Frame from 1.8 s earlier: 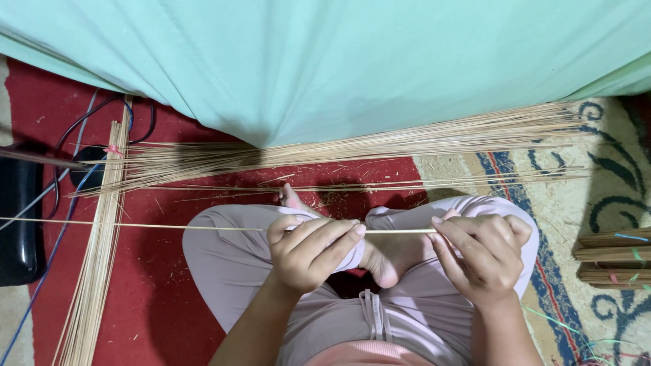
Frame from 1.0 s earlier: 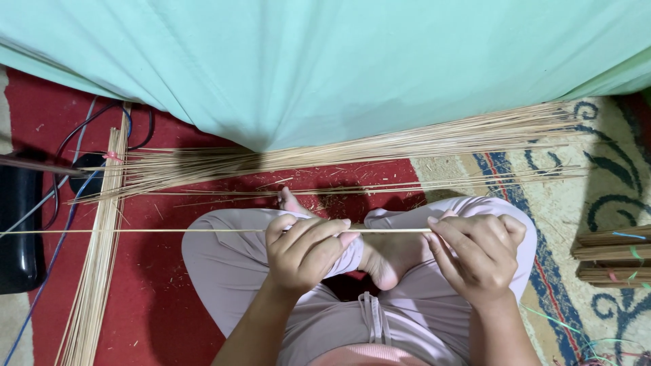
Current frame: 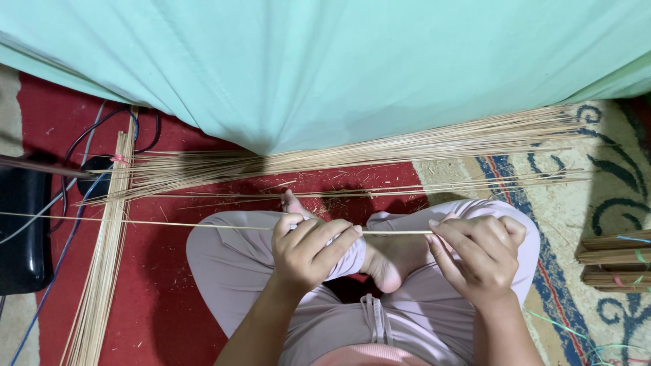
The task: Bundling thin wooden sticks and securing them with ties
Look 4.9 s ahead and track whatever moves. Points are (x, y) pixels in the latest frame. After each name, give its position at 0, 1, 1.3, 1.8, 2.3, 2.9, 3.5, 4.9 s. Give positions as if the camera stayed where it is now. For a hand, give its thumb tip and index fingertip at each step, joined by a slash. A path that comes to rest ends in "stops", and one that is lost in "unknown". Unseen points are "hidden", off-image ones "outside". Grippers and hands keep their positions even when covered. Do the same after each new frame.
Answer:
left hand: (351, 230)/(357, 227) (351, 233)/(338, 238) (350, 235)/(337, 238) (360, 227)/(356, 226) (357, 233)/(361, 237) (358, 237)/(355, 234) (354, 239)/(355, 235) (357, 231)/(356, 229)

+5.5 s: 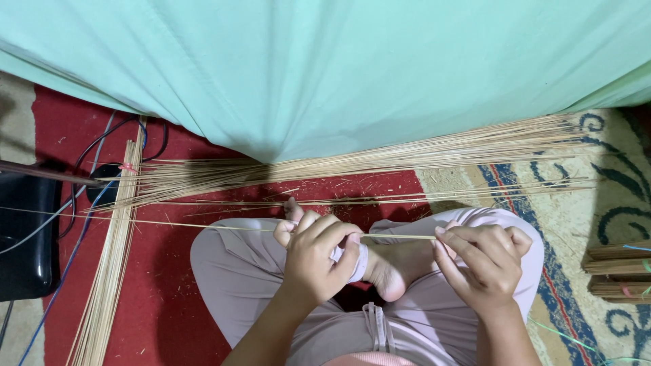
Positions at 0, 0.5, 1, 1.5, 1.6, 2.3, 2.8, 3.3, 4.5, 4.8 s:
thin wooden stick: (246, 229) (244, 228) (286, 214) (330, 204) hidden hidden hidden hidden hidden hidden
thin wooden stick: hidden hidden hidden hidden hidden hidden hidden (369, 172) (271, 154) (285, 174)
left hand: (358, 241)/(358, 239) (368, 245)/(353, 241) (329, 211)/(313, 210) (323, 199)/(325, 198) (330, 198)/(332, 198) (318, 186)/(313, 183) (315, 171)/(311, 171) (342, 178)/(336, 178) (268, 152)/(176, 140) (335, 192)/(305, 165)
right hand: (437, 241)/(440, 232) (435, 244)/(437, 233) (479, 197)/(480, 194) (486, 188)/(485, 182) (466, 189)/(461, 185) (458, 175)/(456, 167) (455, 158)/(456, 151) (430, 172)/(428, 165) (435, 212)/(427, 203) (441, 215)/(437, 202)

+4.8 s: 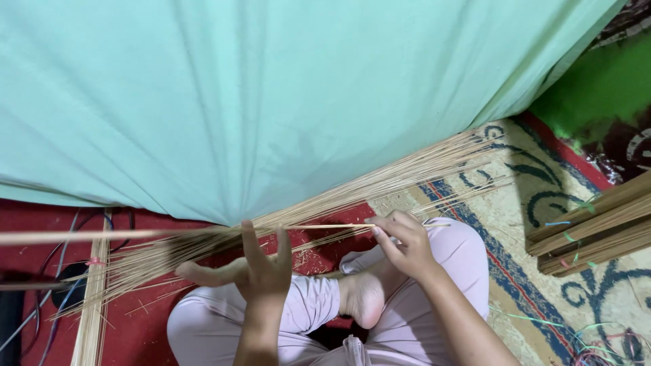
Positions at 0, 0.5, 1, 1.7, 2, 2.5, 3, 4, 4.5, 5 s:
thin wooden stick: (229, 231) (213, 262) (277, 253) (278, 281) (255, 293) (229, 297) (254, 293) (295, 266) (316, 258) (339, 237)
left hand: (280, 235)/(246, 219) (287, 244)/(271, 241) (279, 260)/(269, 276) (314, 273)/(314, 260) (320, 272)/(320, 264) (322, 265)/(325, 266) (320, 264)/(324, 266) (318, 261)/(315, 259) (322, 258)/(321, 255) (216, 276)/(216, 273)
right hand: (375, 230)/(368, 220) (377, 228)/(373, 223) (412, 223)/(411, 212) (357, 256)/(347, 245) (345, 267)/(335, 256) (344, 269)/(344, 264) (344, 267)/(349, 264) (366, 247)/(359, 240) (359, 249)/(348, 239) (422, 216)/(416, 209)

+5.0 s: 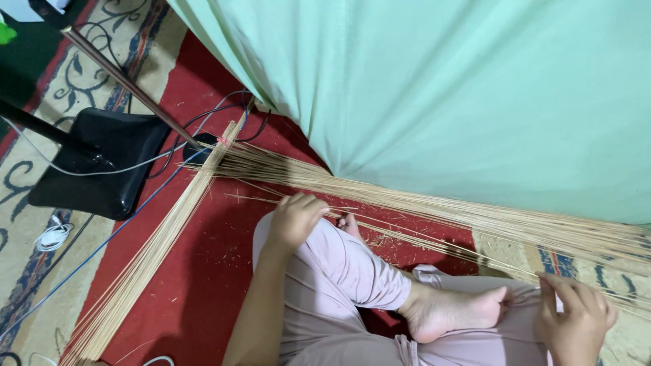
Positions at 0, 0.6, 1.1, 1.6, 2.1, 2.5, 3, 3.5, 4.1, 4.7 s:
thin wooden stick: (448, 251) (449, 271) (460, 255) (456, 253) (413, 250) (415, 232) (397, 219) hidden hidden hidden
left hand: (324, 211)/(325, 209) (396, 268)/(398, 264) (343, 232)/(346, 228) (330, 227)/(333, 218) (361, 238)/(364, 232) (305, 207)/(309, 200) (369, 211)/(368, 212) (373, 223)/(364, 219) (382, 204)/(382, 198) (385, 202)/(386, 195)
right hand: (544, 289)/(543, 278) (447, 281)/(441, 266) (521, 280)/(515, 273) (513, 283)/(509, 269) (493, 274)/(496, 267) (564, 287)/(571, 281) (540, 261)/(535, 258) (521, 271)/(523, 273) (529, 238)/(529, 236) (524, 251)/(526, 234)

